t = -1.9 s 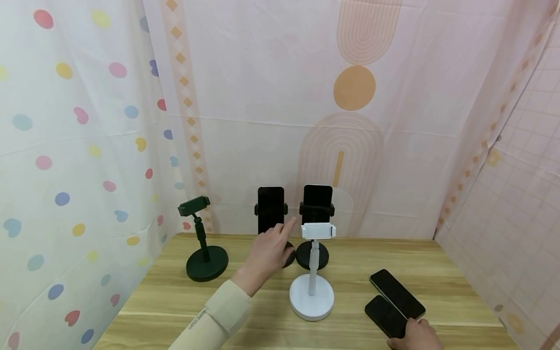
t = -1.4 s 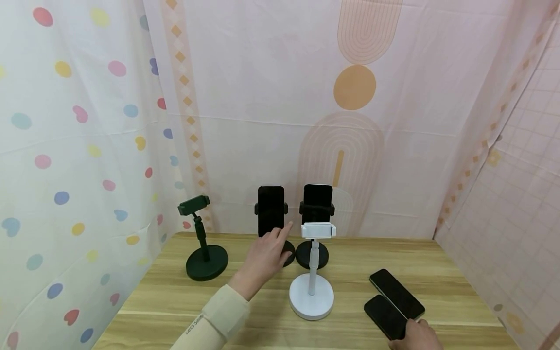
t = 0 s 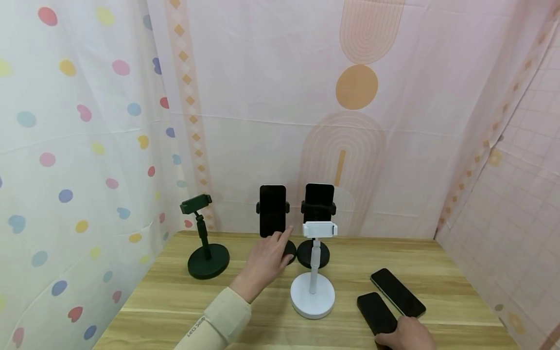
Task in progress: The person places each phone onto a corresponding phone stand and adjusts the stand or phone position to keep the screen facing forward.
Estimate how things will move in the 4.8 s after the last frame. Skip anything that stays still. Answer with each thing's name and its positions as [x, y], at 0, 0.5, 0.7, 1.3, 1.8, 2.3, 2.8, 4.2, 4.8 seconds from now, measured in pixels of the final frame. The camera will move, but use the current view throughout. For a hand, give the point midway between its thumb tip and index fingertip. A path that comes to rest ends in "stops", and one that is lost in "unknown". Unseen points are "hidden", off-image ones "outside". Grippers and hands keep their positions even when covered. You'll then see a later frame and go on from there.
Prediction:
black smartphone: [378, 314] [378, 299] [377, 294] [371, 274] [366, 261] [351, 248] [332, 241] [320, 232] [320, 232]
left hand: [280, 240] [281, 239] [283, 238] [287, 237] [290, 232] [293, 229] stops
right hand: [372, 337] [370, 316] [368, 309] [360, 287] [353, 273] [336, 260] [317, 252] [304, 243] [304, 243]

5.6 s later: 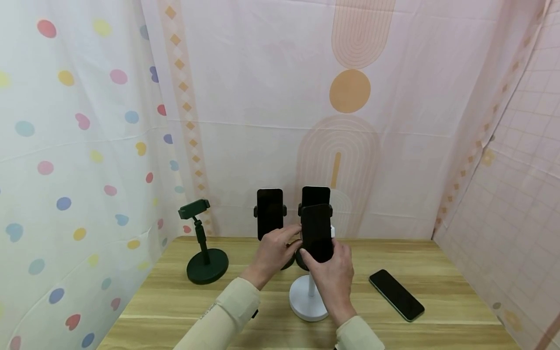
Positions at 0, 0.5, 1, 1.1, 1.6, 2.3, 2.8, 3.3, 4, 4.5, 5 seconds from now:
right hand: [302, 243] [302, 243] [302, 243] [302, 243] [303, 242] [303, 241] [314, 228] stops

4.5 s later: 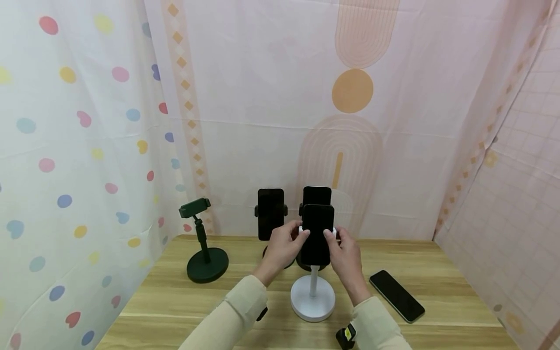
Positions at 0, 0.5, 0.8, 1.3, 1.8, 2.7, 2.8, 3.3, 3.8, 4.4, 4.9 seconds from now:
left hand: [295, 227] [294, 229] [295, 232] [294, 232] [294, 232] [291, 240] [290, 242] [281, 254] [270, 270] [255, 280] [239, 286]
right hand: [314, 228] [313, 230] [313, 231] [312, 232] [312, 234] [316, 241] [318, 242] [332, 253] [346, 275] [346, 295] [345, 304]

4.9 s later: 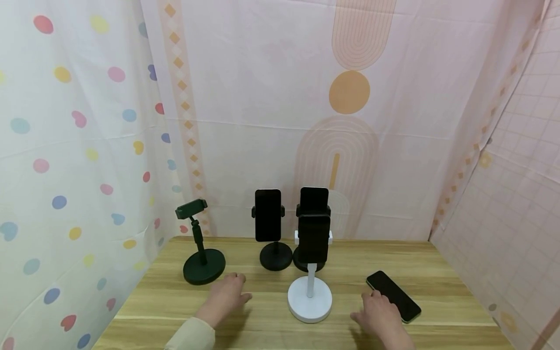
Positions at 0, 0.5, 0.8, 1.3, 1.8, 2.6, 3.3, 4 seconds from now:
dark green phone stand: [200, 244] [200, 244] [200, 244] [200, 244] [200, 244] [201, 243] [201, 244] [211, 247]
left hand: [236, 288] [221, 289] [213, 286] [201, 274] [190, 260] [185, 236] [188, 236] [199, 241]

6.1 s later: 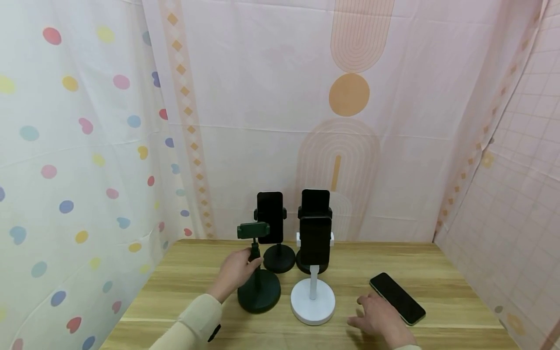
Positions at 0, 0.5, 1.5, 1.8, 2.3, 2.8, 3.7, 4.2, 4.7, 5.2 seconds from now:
right hand: [338, 311] [338, 311] [340, 313] [342, 313] [347, 307] [359, 295] [383, 296] [383, 299] stops

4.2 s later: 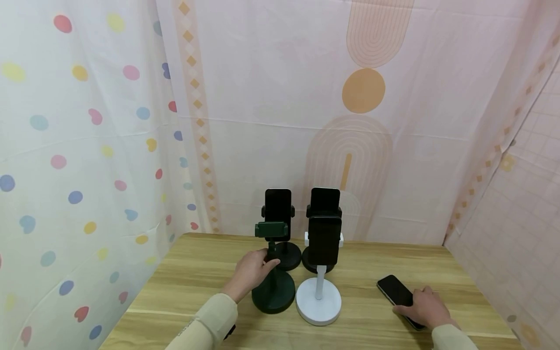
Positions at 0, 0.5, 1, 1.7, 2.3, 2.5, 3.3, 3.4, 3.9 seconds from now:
black smartphone with pale edge: [403, 299] [402, 299] [402, 299] [402, 300] [402, 301] [401, 300] [385, 292] [383, 292] [375, 289]
right hand: [390, 302] [390, 303] [391, 305] [393, 309] [392, 312] [389, 313] [371, 306] [368, 306] [361, 303]

